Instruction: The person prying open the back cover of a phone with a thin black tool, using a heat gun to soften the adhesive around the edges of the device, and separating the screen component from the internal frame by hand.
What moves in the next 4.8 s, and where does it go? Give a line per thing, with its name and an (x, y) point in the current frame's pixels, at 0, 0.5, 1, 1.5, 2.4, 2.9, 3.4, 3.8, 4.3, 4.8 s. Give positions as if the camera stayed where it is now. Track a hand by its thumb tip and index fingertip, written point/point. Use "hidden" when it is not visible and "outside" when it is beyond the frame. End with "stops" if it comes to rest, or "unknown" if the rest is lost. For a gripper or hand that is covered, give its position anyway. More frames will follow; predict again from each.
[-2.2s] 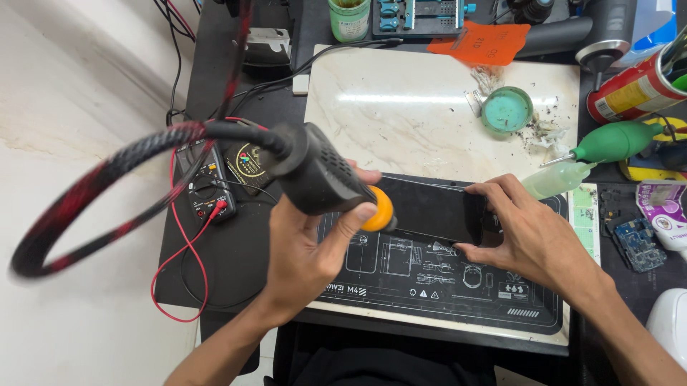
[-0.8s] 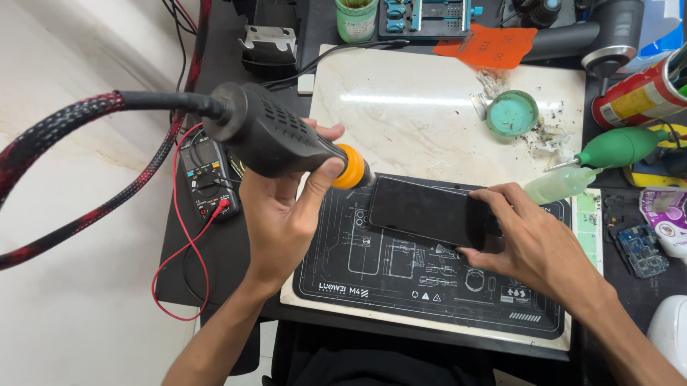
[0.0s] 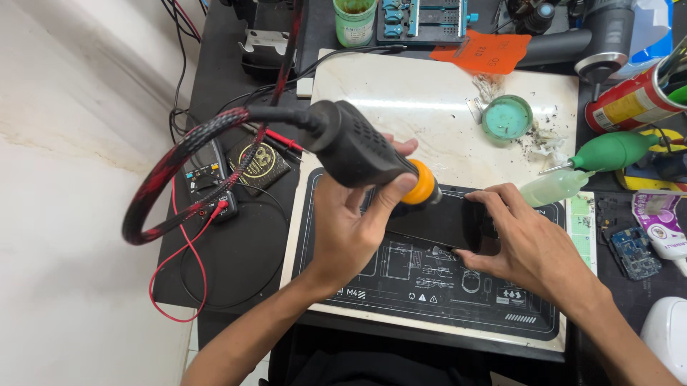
black heat gun with orange collar: (367, 153) (318, 134) (300, 166) (341, 189) (294, 176) (355, 179) (270, 161) (266, 148) (276, 131) (273, 168)
left hand: (404, 183)/(394, 145) (363, 162)/(344, 125) (346, 196)/(330, 158) (382, 222)/(379, 195) (334, 204)/(325, 168) (388, 216)/(385, 179) (314, 186)/(298, 149) (314, 173)/(296, 136) (318, 154)/(300, 121) (319, 202)/(309, 162)

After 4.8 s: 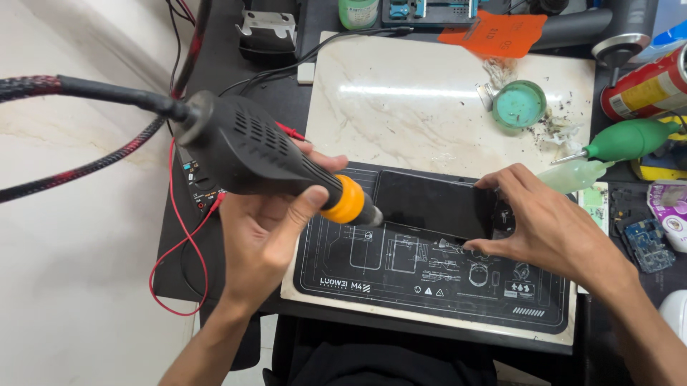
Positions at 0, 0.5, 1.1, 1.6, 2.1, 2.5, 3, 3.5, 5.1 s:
black heat gun with orange collar: (274, 155) (325, 164) (296, 170) (273, 157) (293, 141) (281, 117) (277, 114) (290, 120) (114, 7)
left hand: (321, 191)/(311, 150) (367, 200)/(359, 156) (340, 202)/(330, 160) (322, 187)/(308, 146) (335, 171)/(326, 137) (330, 147)/(313, 110) (331, 145)/(312, 109) (341, 153)/(324, 111) (154, 15)/(119, 9)

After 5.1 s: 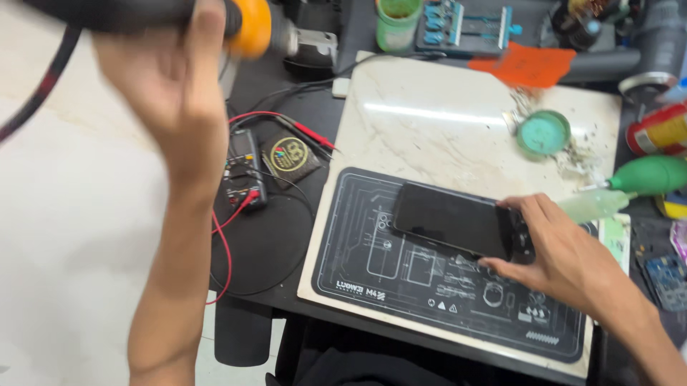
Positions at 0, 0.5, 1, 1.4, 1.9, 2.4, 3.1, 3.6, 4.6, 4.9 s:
black heat gun with orange collar: (188, 16) outside outside outside stops
phone screen panel with orange flex cable: (456, 222) (452, 219) (458, 219) (468, 211) (406, 139) (380, 116) (412, 139) (418, 143) (425, 151) (419, 147)
black phone frame: (456, 225) (451, 220) (456, 218) (468, 211) (442, 172) (426, 159) (455, 160) (456, 162) (465, 154) (461, 153)
left hand: (215, 24)/(184, 16) outside outside (454, 239)/(470, 136) (420, 175)/(465, 135) (397, 149)/(442, 121) (415, 170)/(428, 148) (425, 170)/(435, 144) (421, 162)/(437, 128) (418, 161)/(430, 127)
right hand: (486, 265)/(506, 203) (484, 265)/(508, 204) (490, 262)/(514, 199) (490, 257)/(513, 177) (517, 213)/(537, 142) (445, 236)/(464, 171) (436, 236)/(467, 175) (439, 233)/(472, 171) (440, 232)/(463, 180) (437, 230)/(471, 177)

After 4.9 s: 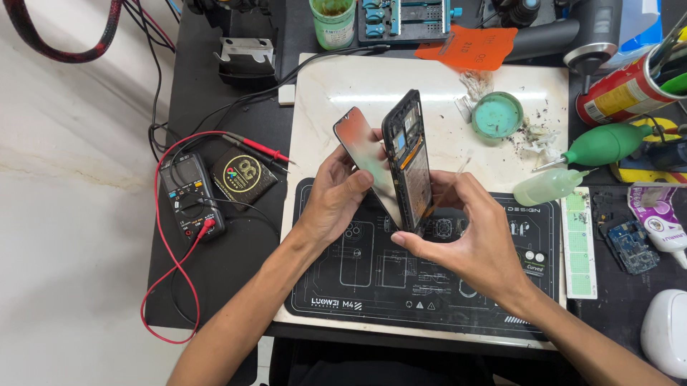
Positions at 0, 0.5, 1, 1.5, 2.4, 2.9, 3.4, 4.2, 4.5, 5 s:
phone screen panel with orange flex cable: (368, 161) (364, 158) (362, 164) (346, 159) (357, 144) (382, 161) (378, 172) (389, 171) (375, 170) (360, 166)
black phone frame: (409, 163) (405, 162) (467, 127) (485, 118) (404, 173) (424, 187) (414, 158) stops
left hand: (367, 177)/(378, 136) (364, 178)/(373, 135) (348, 161)/(377, 126) (301, 130)/(360, 118) (327, 121)/(366, 113) (390, 175)/(390, 132) (386, 173)/(382, 142) (405, 188)/(394, 156) (395, 187)/(380, 161) (374, 173)/(361, 140)
right hand: (397, 244)/(426, 182) (397, 243)/(431, 179) (428, 218)/(448, 157) (476, 180)/(477, 123) (423, 202)/(423, 168) (441, 203)/(437, 186) (431, 223)/(422, 227) (426, 235)/(435, 233) (432, 228)/(443, 227) (476, 209)/(471, 233)

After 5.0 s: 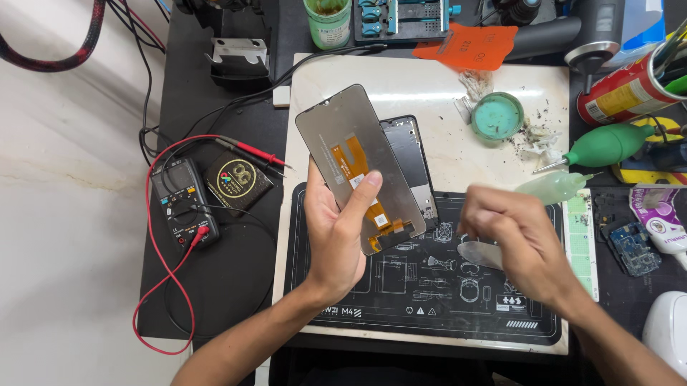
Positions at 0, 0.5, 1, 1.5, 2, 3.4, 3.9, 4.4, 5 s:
phone screen panel with orange flex cable: (361, 169) (378, 171) (382, 173) (386, 176) (382, 181) (426, 208) (430, 209) (418, 203) (415, 201)
left hand: (375, 178)/(360, 142) (396, 189)/(382, 152) (404, 197)/(388, 164) (406, 201)/(389, 171) (398, 192)/(387, 162) (437, 224)/(436, 175) (439, 227)/(438, 178) (429, 222)/(425, 173) (427, 215)/(422, 168)
right hand: (480, 211)/(475, 236) (447, 237)/(439, 231) (443, 242)/(441, 238) (437, 249)/(454, 242) (447, 246)/(461, 238) (473, 195)/(465, 201) (477, 188)/(464, 197) (478, 195)/(456, 188) (471, 206)/(472, 192)

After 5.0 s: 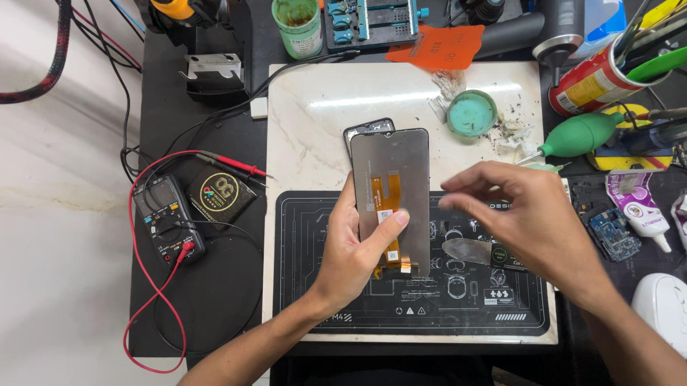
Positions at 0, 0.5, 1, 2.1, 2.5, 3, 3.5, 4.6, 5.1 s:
phone screen panel with orange flex cable: (391, 203) (402, 208) (406, 211) (400, 214) (399, 211) (410, 212) (418, 217) (382, 201) (392, 243)
left hand: (403, 216)/(396, 169) (411, 224)/(406, 177) (414, 225)/(408, 183) (407, 222)/(407, 176) (406, 221)/(406, 173) (417, 230)/(411, 195) (422, 237)/(418, 209) (371, 185)/(375, 157) (398, 227)/(409, 177)
right hand: (447, 204)/(448, 190) (443, 199)/(438, 198) (446, 200)/(441, 201) (467, 200)/(483, 210) (455, 201)/(445, 188) (445, 214)/(453, 210) (488, 188)/(491, 189) (421, 273)/(405, 208) (463, 194)/(451, 188)

